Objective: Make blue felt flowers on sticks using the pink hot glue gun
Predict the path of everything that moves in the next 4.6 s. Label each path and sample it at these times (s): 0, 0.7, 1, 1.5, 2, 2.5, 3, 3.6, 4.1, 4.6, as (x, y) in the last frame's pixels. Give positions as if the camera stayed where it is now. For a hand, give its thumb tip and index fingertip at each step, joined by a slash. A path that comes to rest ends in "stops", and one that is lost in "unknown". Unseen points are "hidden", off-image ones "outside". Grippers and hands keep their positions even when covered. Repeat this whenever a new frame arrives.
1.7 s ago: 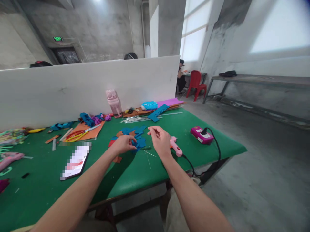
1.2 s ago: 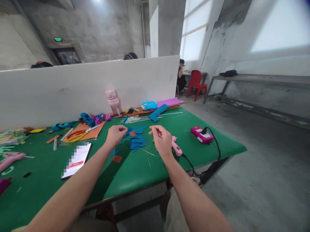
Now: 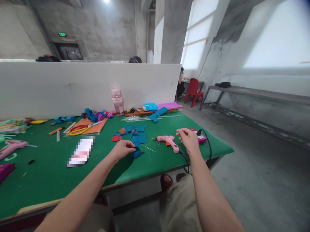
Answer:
thin stick with blue felt tip: (131, 137) (130, 138) (130, 140) (124, 135) (123, 134) (123, 134) (117, 133) (118, 133) (112, 131) (110, 132)
blue felt petal: (137, 153) (135, 155) (135, 155) (133, 151) (132, 150) (133, 150) (134, 150) (127, 159) stops
blue felt petal: hidden hidden hidden hidden hidden (136, 144) (138, 142) (133, 140) (131, 143) (136, 134)
left hand: (137, 149)/(134, 150) (134, 151)/(134, 152) (134, 149)/(134, 151) (133, 145)/(133, 145) (132, 145)/(133, 146) (133, 145)/(134, 146) (129, 143)/(130, 143) (126, 143)/(127, 141) (128, 141)/(123, 141) (126, 141)/(122, 141)
right hand: (178, 131)/(176, 131) (173, 139)/(175, 146) (169, 136)/(169, 138) (136, 151)/(137, 156) (137, 150)/(137, 154) (137, 151)/(138, 155) (143, 148)/(143, 148) (138, 140)/(138, 141) (135, 151)/(135, 150) (139, 135)/(139, 134)

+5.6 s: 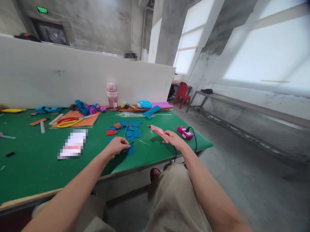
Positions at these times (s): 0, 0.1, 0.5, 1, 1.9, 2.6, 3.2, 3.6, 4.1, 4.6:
pink hot glue gun: (159, 132) (157, 127) (153, 129) (144, 142) (142, 143) (141, 144) (141, 144) (141, 143) stops
right hand: (161, 134)/(162, 136) (159, 130)/(159, 131) (153, 131)/(151, 131) (145, 146)/(146, 149) (144, 148)/(146, 152) (143, 148)/(144, 151) (143, 149)/(143, 150) (143, 149)/(144, 150) (145, 148)/(144, 149) (146, 147)/(144, 147)

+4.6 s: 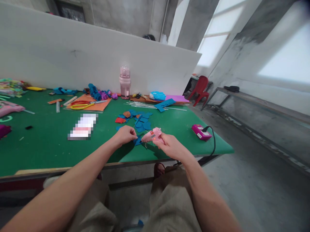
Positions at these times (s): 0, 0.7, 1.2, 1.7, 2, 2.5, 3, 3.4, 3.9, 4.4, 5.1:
pink hot glue gun: (153, 135) (155, 135) (155, 135) (159, 133) (161, 131) (165, 128) (173, 125) (173, 128) (182, 131) stops
thin stick with blue felt tip: (137, 122) (137, 122) (138, 122) (134, 121) (132, 119) (128, 116) (127, 114) (128, 114) (101, 105) (129, 115) (139, 117)
blue felt petal: (138, 141) (139, 141) (139, 141) (138, 140) (139, 138) (139, 133) (139, 132) (141, 134) (120, 122) (140, 135) (152, 123)
left hand: (137, 138)/(135, 139) (138, 138)/(136, 139) (138, 138)/(136, 139) (139, 136)/(135, 136) (140, 133)/(136, 133) (138, 130)/(134, 129) (137, 129)/(134, 128) (139, 131)/(135, 130) (120, 118)/(118, 118) (139, 132)/(137, 132) (137, 126)/(139, 128)
right hand: (155, 141)/(153, 140) (156, 140)/(155, 139) (156, 140)/(156, 139) (158, 138)/(161, 142) (160, 138)/(160, 137) (164, 136)/(161, 135) (171, 131)/(170, 132) (172, 125)/(173, 129) (134, 171)/(127, 169) (145, 129)/(143, 131) (158, 121)/(158, 123)

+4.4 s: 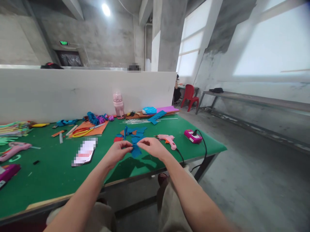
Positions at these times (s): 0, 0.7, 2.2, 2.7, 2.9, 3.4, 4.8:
thin stick with blue felt tip: (124, 135) (133, 134) (141, 139) stops
blue felt petal: (136, 150) (145, 137) (142, 135) stops
left hand: (135, 148)/(134, 148) (132, 142)/(134, 144) (143, 149)/(142, 151) stops
right hand: (139, 144)/(138, 146) (150, 135)/(150, 137) (146, 136)/(147, 138) stops

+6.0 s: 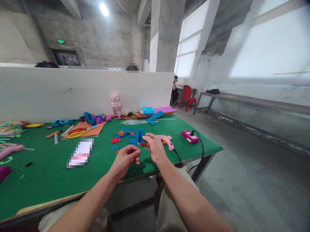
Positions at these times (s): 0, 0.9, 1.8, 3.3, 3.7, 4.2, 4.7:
thin stick with blue felt tip: (139, 140) (138, 141) (136, 141) (133, 151) stops
blue felt petal: (139, 136) (139, 136) (137, 136) (132, 139) stops
left hand: (141, 151)/(139, 153) (140, 151)/(139, 152) (139, 150)/(138, 151) (124, 141)/(127, 140) (131, 145)/(131, 144) stops
right hand: (143, 137)/(145, 138) (142, 136)/(144, 138) (138, 138)/(139, 141) (132, 147)/(132, 142) (133, 145)/(137, 139) stops

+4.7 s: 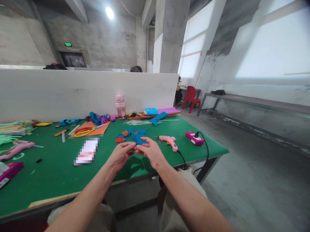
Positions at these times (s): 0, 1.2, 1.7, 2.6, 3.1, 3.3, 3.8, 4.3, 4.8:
thin stick with blue felt tip: (139, 152) (136, 145) (135, 145) stops
blue felt petal: (138, 139) (136, 138) (134, 137) (133, 139) (133, 137) stops
right hand: (136, 146)/(140, 139) (137, 144)/(139, 139) (136, 146)/(139, 143) (132, 148)/(136, 144) (134, 147)/(136, 143) stops

